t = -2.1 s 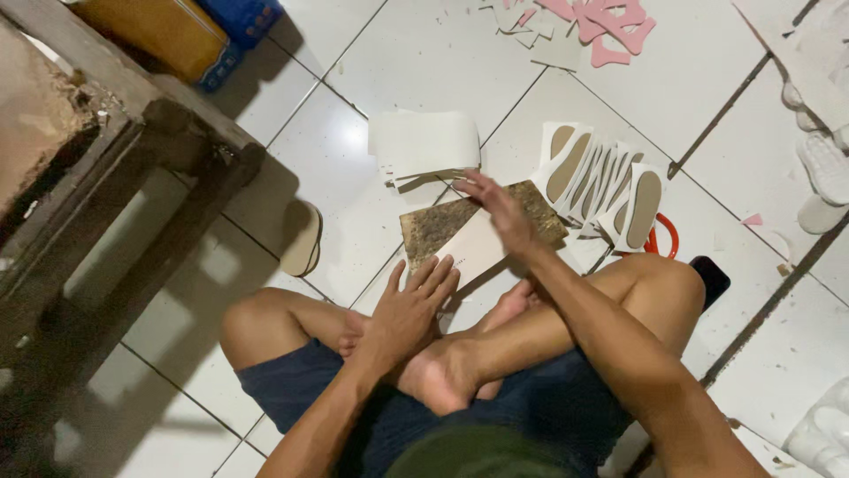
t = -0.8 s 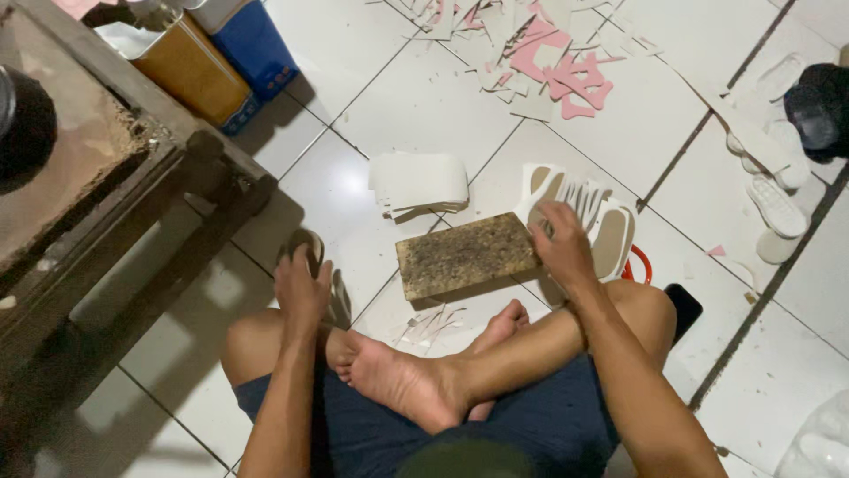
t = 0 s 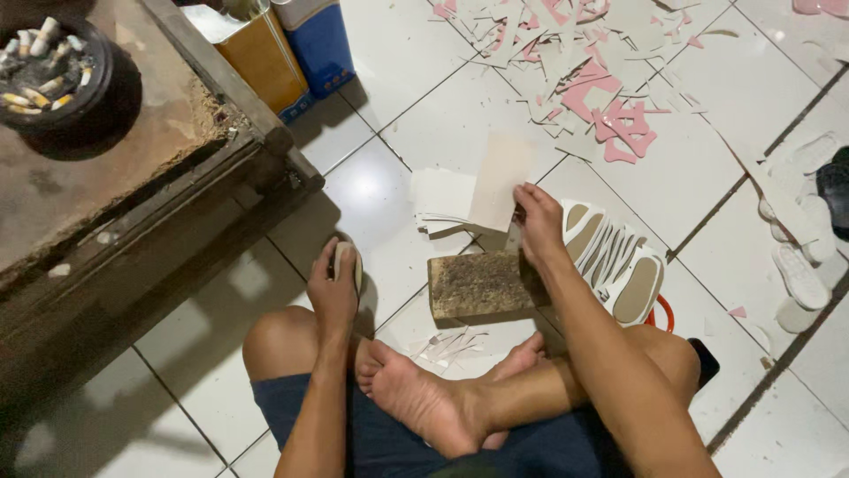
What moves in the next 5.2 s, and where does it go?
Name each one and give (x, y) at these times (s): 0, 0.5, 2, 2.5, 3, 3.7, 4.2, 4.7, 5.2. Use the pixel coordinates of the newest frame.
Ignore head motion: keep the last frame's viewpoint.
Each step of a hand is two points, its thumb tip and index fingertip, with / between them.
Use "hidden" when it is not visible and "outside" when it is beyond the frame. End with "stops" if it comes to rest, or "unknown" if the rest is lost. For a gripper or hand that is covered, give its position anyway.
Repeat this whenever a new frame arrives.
tan insole: (346, 271) (394, 330) (464, 299) (464, 316) (464, 319) (464, 320) (467, 326) (466, 336) (462, 332)
white rectangular sheet: (501, 182) (476, 293) (471, 287) (470, 292) (469, 290) stops
left hand: (349, 251)/(336, 241) (385, 297)/(387, 286) (429, 295)/(428, 295) (435, 296)/(434, 300) (440, 298)/(439, 302) stops
right hand: (516, 184)/(508, 183) (483, 324)/(484, 305) (499, 324)/(499, 308) (497, 315)/(498, 300) (500, 310)/(500, 299) (499, 310)/(500, 300) (492, 312)/(492, 294) stops

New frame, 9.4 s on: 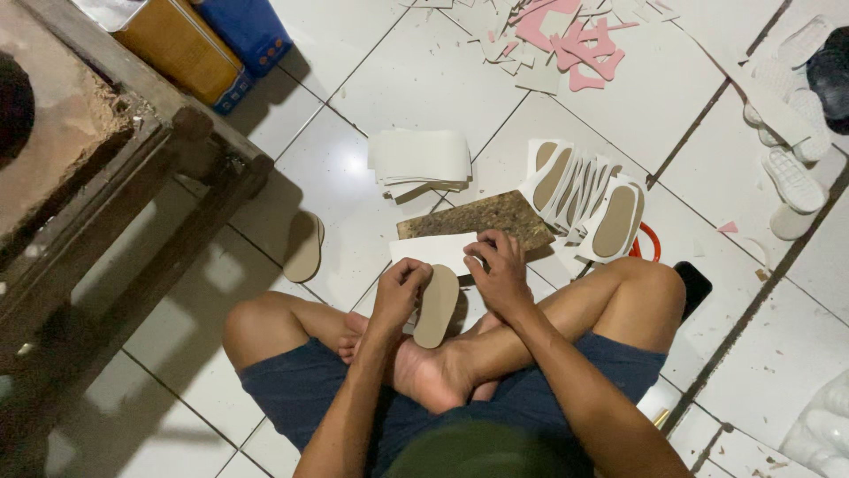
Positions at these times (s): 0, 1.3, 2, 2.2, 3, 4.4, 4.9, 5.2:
tan insole: (436, 305) (434, 335) (431, 334) (432, 335) (435, 335) stops
left hand: (427, 269)/(429, 275) (441, 290)/(445, 299) (436, 289)/(442, 295) (440, 290)/(443, 296) (441, 289)/(446, 297) stops

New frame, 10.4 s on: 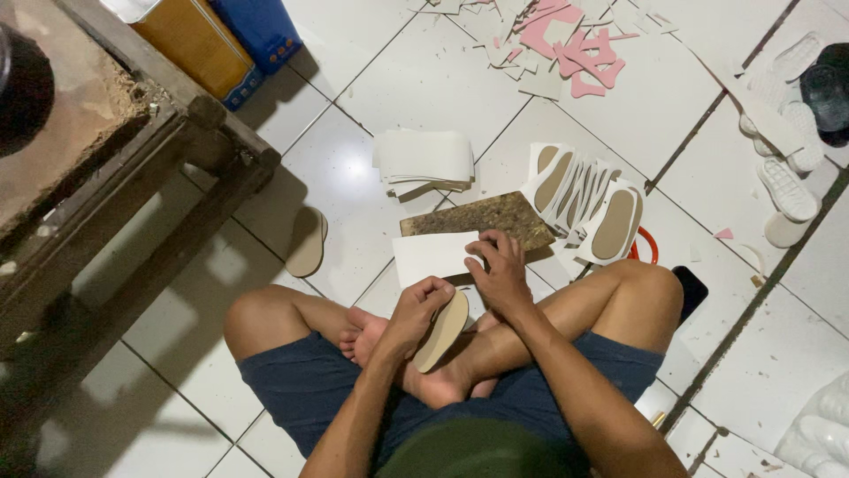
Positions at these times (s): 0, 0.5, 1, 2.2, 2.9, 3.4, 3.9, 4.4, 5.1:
tan insole: (442, 332) (443, 331) (442, 331) (442, 332) (436, 332) (430, 329) (449, 320) (450, 322) (439, 308)
left hand: (450, 289)/(454, 295) (450, 290)/(453, 294) (449, 289)/(453, 295) (450, 290)/(455, 295) (448, 288)/(453, 295) (445, 284)/(454, 296) (463, 274)/(466, 284) (458, 275)/(464, 286) (422, 282)/(421, 274)
right hand: (468, 262)/(470, 250) (468, 261)/(470, 251) (468, 263)/(470, 251) (468, 262)/(470, 250) (467, 264)/(471, 251) (523, 252)/(522, 235) unknown

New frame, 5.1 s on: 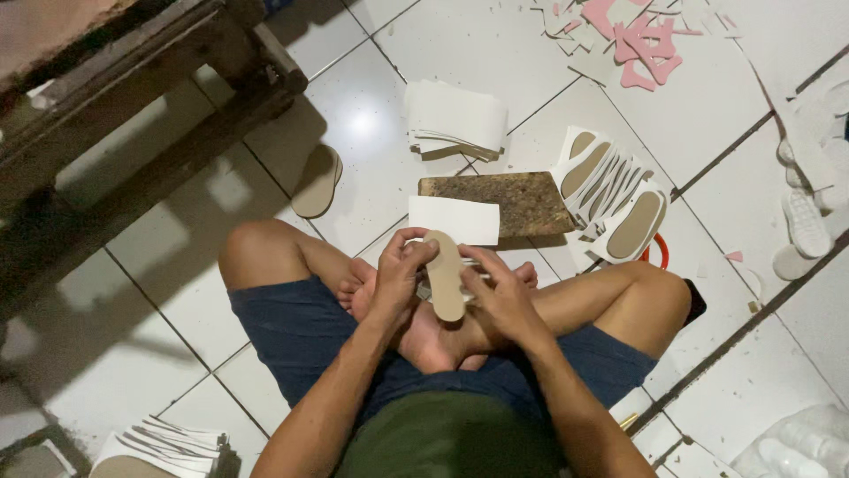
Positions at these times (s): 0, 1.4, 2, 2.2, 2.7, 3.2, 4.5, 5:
tan insole: (444, 275) (455, 225) (454, 222) (457, 223) hidden hidden (471, 274) hidden
white rectangular sheet: (455, 220) (453, 223) (453, 221) (454, 222) (479, 280) (480, 294) (469, 318) (459, 285)
left hand: (432, 245)/(431, 238) (420, 231)/(413, 242) (441, 244)/(427, 222) (457, 259)/(470, 213) (460, 258)/(461, 252) (451, 258)/(453, 256) (471, 322)/(468, 244) (457, 281)/(435, 235)
right hand: (470, 268)/(469, 241) (485, 241)/(504, 205) (482, 245)/(482, 224) (493, 240)/(503, 217) (505, 251)/(500, 247) (505, 255)/(498, 255) (506, 299)/(499, 289) (471, 304)/(477, 270)

